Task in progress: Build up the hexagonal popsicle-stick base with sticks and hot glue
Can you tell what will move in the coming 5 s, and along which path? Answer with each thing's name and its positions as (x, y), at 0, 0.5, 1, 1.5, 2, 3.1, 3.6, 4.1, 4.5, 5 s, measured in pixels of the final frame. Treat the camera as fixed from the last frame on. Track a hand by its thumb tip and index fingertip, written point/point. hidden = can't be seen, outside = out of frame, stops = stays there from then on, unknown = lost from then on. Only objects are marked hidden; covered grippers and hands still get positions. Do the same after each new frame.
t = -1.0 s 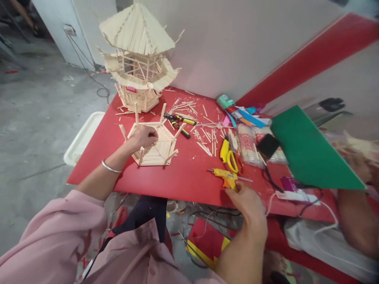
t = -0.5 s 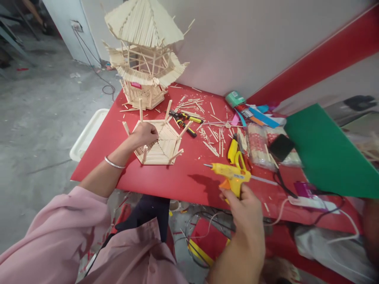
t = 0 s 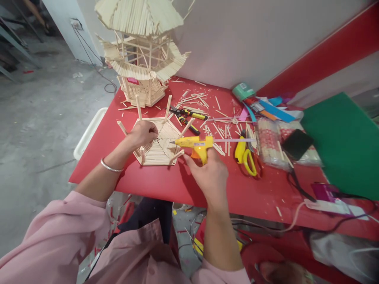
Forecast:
yellow hot glue gun: (197, 145) (179, 137) (175, 136) (174, 136) (175, 136) (175, 136) (176, 136) (176, 136) (175, 138) (219, 169)
right hand: (186, 155)/(198, 155) (178, 143)/(185, 139) (176, 143)/(181, 140) (176, 143)/(180, 140) (176, 144)/(180, 139) (176, 144)/(180, 141) (176, 144)/(180, 141) (176, 145)/(181, 141) (175, 144)/(181, 141) (220, 171)/(219, 182)

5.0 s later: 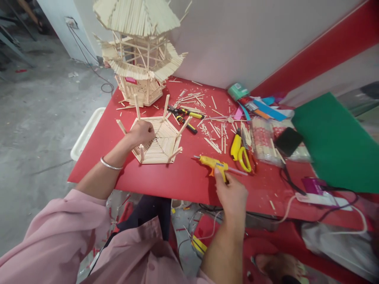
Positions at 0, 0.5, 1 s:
left hand: (151, 136)/(152, 138) (160, 133)/(157, 137) (162, 131)/(156, 135)
right hand: (217, 167)/(216, 179) (169, 136)/(167, 136) (160, 134)/(158, 135)

